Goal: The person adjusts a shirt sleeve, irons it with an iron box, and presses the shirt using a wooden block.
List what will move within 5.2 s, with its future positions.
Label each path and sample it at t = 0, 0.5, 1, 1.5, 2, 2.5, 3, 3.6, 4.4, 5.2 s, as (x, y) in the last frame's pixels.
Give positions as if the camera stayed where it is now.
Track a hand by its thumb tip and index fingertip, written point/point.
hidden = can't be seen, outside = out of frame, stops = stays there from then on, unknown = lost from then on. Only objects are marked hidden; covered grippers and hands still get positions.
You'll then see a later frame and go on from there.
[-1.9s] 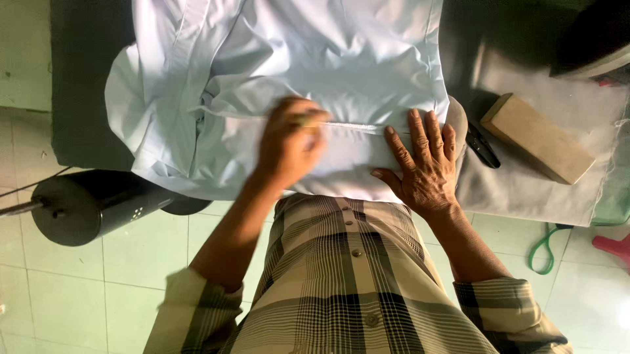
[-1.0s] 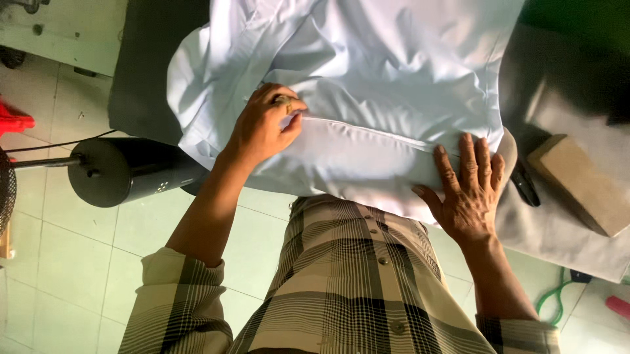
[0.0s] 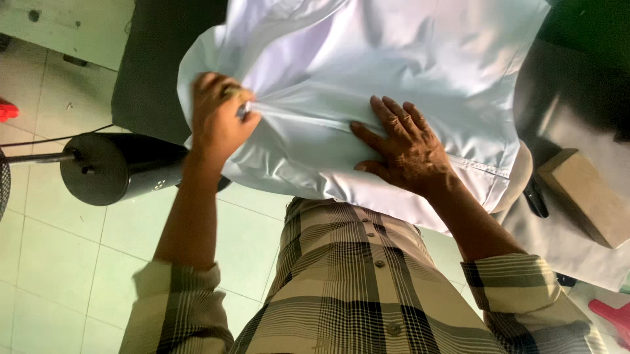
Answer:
white shirt: (354, 103) (343, 93) (348, 100) stops
black and steel steam iron: outside outside outside outside outside outside outside (520, 200) (468, 168) (455, 159)
wooden block: (589, 197) (589, 197) (589, 197) (586, 181) (588, 148) stops
left hand: (249, 110)/(250, 100) (311, 106)/(324, 86) (376, 158)/(380, 102) (454, 190)/(463, 169) (473, 196)/(478, 173) (461, 194)/(456, 165) (451, 189)/(447, 160) (429, 192)/(431, 159) (369, 156)/(381, 103) (367, 162)/(362, 79)
right hand: (355, 169)/(354, 128) (355, 162)/(362, 117) (429, 189)/(484, 133) (557, 199)/(601, 175) (475, 196)/(507, 165) outside outside (520, 211)/(555, 199) (446, 176)/(476, 166) (444, 169)/(473, 155)

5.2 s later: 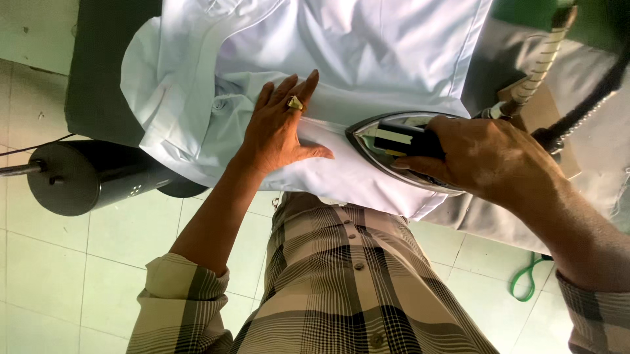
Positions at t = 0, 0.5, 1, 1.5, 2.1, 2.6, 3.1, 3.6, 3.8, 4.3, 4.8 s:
black and steel steam iron: (415, 149) (404, 146) (404, 146) (410, 143) (432, 150) (455, 155) (468, 156) (485, 157) (493, 158) (510, 159) (456, 149)
left hand: (332, 160)/(314, 76) (223, 107)/(232, 103) (250, 96)/(237, 60) (363, 168)/(353, 78) (353, 174)/(359, 84) (359, 170)/(369, 106) (358, 169)/(369, 106) (359, 169)/(369, 106) (360, 169)/(369, 107) (359, 168)/(370, 107) (358, 164)/(365, 98)
right hand: (405, 161)/(434, 143) (392, 156)/(426, 141) (387, 155)/(422, 140) (395, 148)/(427, 136) (417, 139)/(462, 136) (439, 123)/(483, 128) (457, 123)/(497, 133) (480, 121)/(509, 125) (490, 122)/(521, 137) (512, 120)/(535, 136) (454, 162)/(470, 147)

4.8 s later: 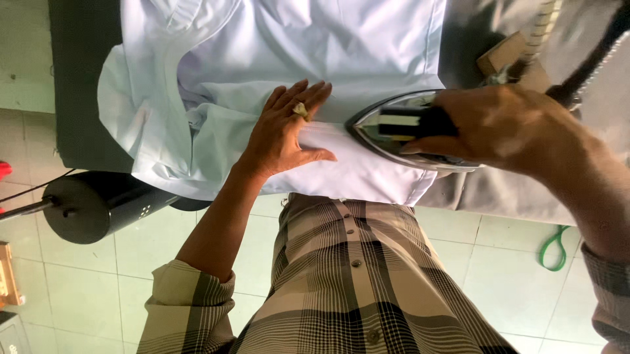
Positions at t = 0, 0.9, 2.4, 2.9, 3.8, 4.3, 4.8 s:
black and steel steam iron: (418, 130) (368, 125) (380, 138) (417, 136) (474, 141) (499, 146) (518, 154)
wooden block: (514, 67) (514, 67) (290, 244) (303, 92) (343, 115) (383, 118) (409, 123)
left hand: (333, 159)/(325, 90) (291, 143)/(288, 127) (264, 240)/(296, 214) (301, 127)/(300, 67) (350, 156)/(376, 114) (379, 156)/(406, 115) (397, 158)/(425, 117)
right hand: (419, 144)/(437, 125) (349, 134)/(380, 132) (342, 147)/(381, 131) (379, 118)/(422, 131) (458, 118)/(473, 127) (487, 123)/(502, 139) (510, 128)/(522, 144)

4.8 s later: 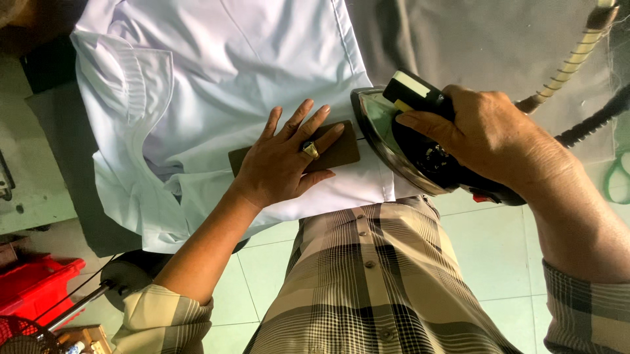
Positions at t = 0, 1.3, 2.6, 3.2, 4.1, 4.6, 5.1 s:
black and steel steam iron: (423, 141) (504, 75) outside stops
wooden block: (294, 154) (362, 142) (368, 133) (367, 135) (364, 136) (383, 15) outside
small black thread snips: hidden hidden (508, 112) outside stops
left hand: (334, 172)/(341, 128) (385, 163)/(399, 117) (410, 155)/(422, 100) (411, 153)/(423, 98) (408, 153)/(418, 98) (394, 34)/(418, 34) (270, 103)/(271, 82)
right hand: (408, 118)/(440, 122) (504, 76)/(531, 67) (526, 109)/(533, 100) (624, 68)/outside (504, 111)/(527, 88) (483, 157)/(493, 145) (398, 85)/(405, 76)

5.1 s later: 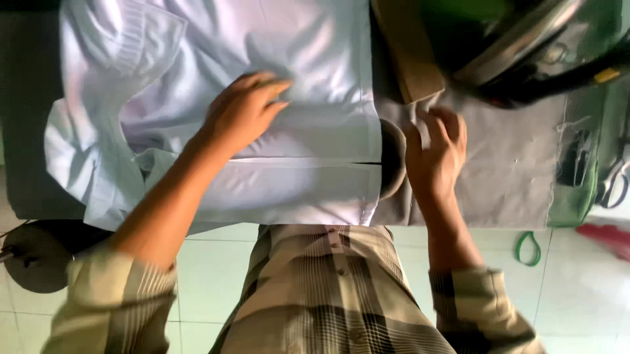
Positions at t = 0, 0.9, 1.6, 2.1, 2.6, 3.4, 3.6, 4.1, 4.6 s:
white shirt: (222, 113) (222, 124) (261, 129) (256, 133) (257, 135) (264, 137) stops
left hand: (283, 105)/(289, 85) (199, 186)/(174, 142) (238, 193)/(191, 159) (218, 209)/(170, 171) (261, 183)/(239, 130) (255, 183)/(228, 128) (255, 183)/(227, 128) (250, 179)/(217, 126) (296, 187)/(294, 178)
right hand: (408, 125)/(416, 119) (355, 123)/(372, 121) (436, 159)/(434, 173) (434, 190)/(448, 184) (392, 153)/(382, 130) (390, 189)/(435, 151) (392, 205)/(412, 172) (346, 209)/(384, 164) (315, 184)/(311, 176)

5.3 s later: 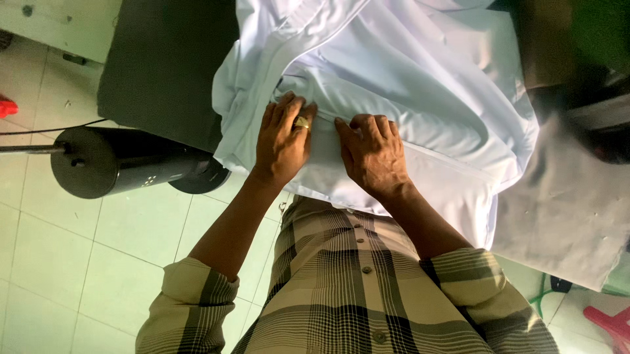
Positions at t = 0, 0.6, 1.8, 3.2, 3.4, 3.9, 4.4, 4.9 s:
black and steel steam iron: (602, 120) (602, 120) (602, 120) (628, 184) (548, 221) (488, 185) (458, 167) (426, 150)
left hand: (309, 120)/(315, 107) (280, 100)/(275, 96) (352, 159)/(345, 123) (354, 146)/(347, 112) (356, 146)/(348, 108) (357, 150)/(328, 95) (359, 148)/(332, 98) (345, 137)/(312, 86)
right hand: (344, 135)/(338, 124) (314, 123)/(307, 107) (432, 188)/(506, 146) (624, 175)/outside (556, 217)/(578, 211) (497, 196)/(509, 187) (464, 174)/(477, 167) (436, 153)/(448, 151)

